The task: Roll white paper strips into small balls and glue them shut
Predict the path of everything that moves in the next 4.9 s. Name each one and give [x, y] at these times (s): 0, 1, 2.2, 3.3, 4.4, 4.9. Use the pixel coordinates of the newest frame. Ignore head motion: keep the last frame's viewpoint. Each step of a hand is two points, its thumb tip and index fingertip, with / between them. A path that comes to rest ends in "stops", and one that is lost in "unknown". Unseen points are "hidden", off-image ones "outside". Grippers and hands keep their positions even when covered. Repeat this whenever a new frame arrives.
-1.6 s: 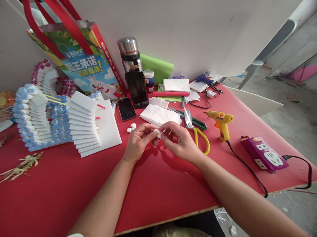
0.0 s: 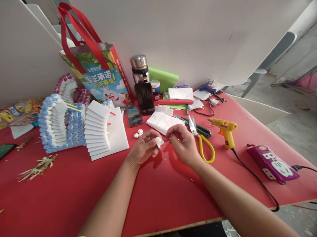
white tissue paper ball: [159, 142] [161, 136] [162, 139] [165, 139] [164, 135] [166, 137]
left hand: [158, 139]/[159, 138] [160, 135]/[161, 135] [162, 139]/[161, 133] [164, 138]/[162, 127] stops
right hand: [172, 136]/[169, 135] [170, 138]/[166, 136] [168, 142]/[164, 139] [170, 135]/[171, 138] [169, 142]/[161, 140] [170, 137]/[167, 136]

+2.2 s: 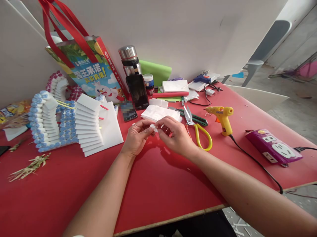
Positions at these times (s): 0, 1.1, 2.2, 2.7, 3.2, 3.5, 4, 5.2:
white tissue paper ball: [154, 128] [157, 128] [156, 125] [159, 126] [161, 129] [163, 135] [160, 132] [154, 127]
left hand: [154, 129]/[154, 123] [156, 128]/[154, 116] [157, 128]/[155, 117] [158, 129]/[156, 116] [161, 133]/[160, 118] [164, 136]/[164, 119] [159, 132]/[162, 120] [151, 126]/[155, 125]
right hand: [160, 131]/[156, 129] [162, 124]/[164, 128] [161, 131]/[154, 130] [162, 126]/[159, 126] [163, 118]/[163, 124] [158, 124]/[164, 127] [174, 107]/[177, 118] [160, 126]/[161, 126]

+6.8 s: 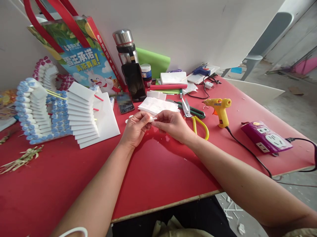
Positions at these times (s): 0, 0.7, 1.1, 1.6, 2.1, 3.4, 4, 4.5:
white tissue paper ball: [151, 118] [151, 118] [150, 118] [156, 120] [157, 118] stops
left hand: [150, 115]/[151, 119] [150, 115]/[150, 120] [148, 113]/[149, 118] [154, 116]/[153, 120] [160, 121]/[160, 116] [156, 119]/[154, 110] [157, 119]/[157, 116] [156, 118]/[156, 114]
right hand: [152, 123]/[156, 123] [153, 123]/[156, 123] [154, 122]/[155, 124] [158, 110]/[158, 116] [158, 110]/[158, 115] [160, 112]/[157, 116] [158, 110]/[162, 124] [173, 109]/[176, 116]

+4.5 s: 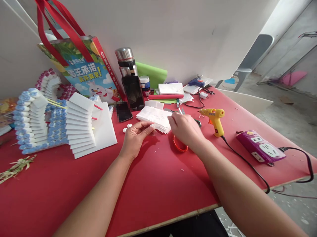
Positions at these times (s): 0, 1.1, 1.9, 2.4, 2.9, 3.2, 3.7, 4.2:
white tissue paper ball: [154, 126] [154, 127] [155, 128] [157, 129] [156, 126] [158, 127] [158, 131] [159, 131]
scissors with red and yellow handles: [184, 125] [177, 136] [174, 139] [175, 141] [183, 137] [178, 140] [178, 141] [189, 133]
left hand: [154, 127]/[153, 124] [155, 128]/[153, 124] [158, 130]/[157, 127] [158, 130]/[158, 128] [155, 128]/[155, 123] [155, 131]/[156, 125] [158, 133]/[158, 130] [160, 134]/[160, 127]
right hand: [170, 119]/[173, 125] [172, 154]/[177, 136] [169, 150]/[174, 138] [169, 151]/[175, 142] [176, 147]/[182, 139] [170, 158]/[178, 138] [173, 153]/[178, 142] [187, 138]/[190, 134]

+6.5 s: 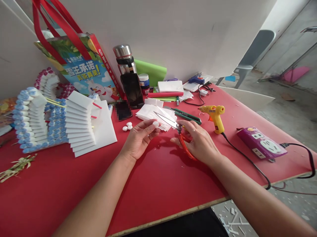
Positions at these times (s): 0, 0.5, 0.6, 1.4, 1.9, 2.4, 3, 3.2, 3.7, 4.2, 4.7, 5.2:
white tissue paper ball: [156, 124] [159, 125] [159, 125] [158, 126] [158, 126] [149, 122] [156, 127] [156, 126] [150, 124] [139, 124] stops
scissors with red and yellow handles: [180, 129] [176, 133] [176, 133] [177, 134] [185, 124] [188, 120] stops
left hand: [156, 126]/[155, 121] [158, 128]/[156, 123] [158, 129]/[157, 123] [159, 128]/[158, 125] [158, 127]/[159, 121] [149, 121]/[150, 120] [160, 129]/[161, 124] [160, 129]/[161, 120] [153, 127]/[153, 119] [140, 124]/[141, 121] [137, 124]/[138, 121] [152, 127]/[159, 118]
right hand: [173, 139]/[177, 123] [169, 147]/[174, 130] [169, 147]/[174, 130] [171, 144]/[175, 131] [183, 131]/[185, 122] [186, 128]/[189, 127] [156, 126]/[158, 132] [156, 126]/[159, 132] [157, 120]/[159, 129] [159, 121]/[159, 127] [160, 122]/[158, 127] [168, 119]/[164, 114]

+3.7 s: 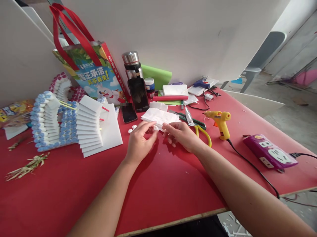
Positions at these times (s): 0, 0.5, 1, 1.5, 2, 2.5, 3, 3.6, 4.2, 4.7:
white tissue paper ball: [156, 128] [144, 127] [143, 127] [143, 127] [143, 127] hidden hidden hidden hidden hidden
white tissue paper strip: hidden hidden hidden [159, 118] [159, 118] [159, 118] [159, 118] [162, 121] [174, 133] [169, 134]
left hand: [158, 131]/[158, 123] [145, 127]/[147, 124] [142, 127]/[143, 124] [157, 131]/[165, 123] [163, 137]/[165, 140] [156, 129]/[157, 128] [155, 129]/[157, 128] [154, 126]/[150, 120] [148, 121]/[149, 115] [154, 131]/[152, 129]
right hand: [162, 124]/[164, 133] [165, 126]/[164, 131] [165, 126]/[163, 131] [173, 123]/[169, 118] [171, 125]/[170, 126] [171, 125]/[170, 125] [169, 127]/[169, 125] [177, 121]/[173, 123] [183, 122]/[182, 123] [191, 111]/[190, 113]

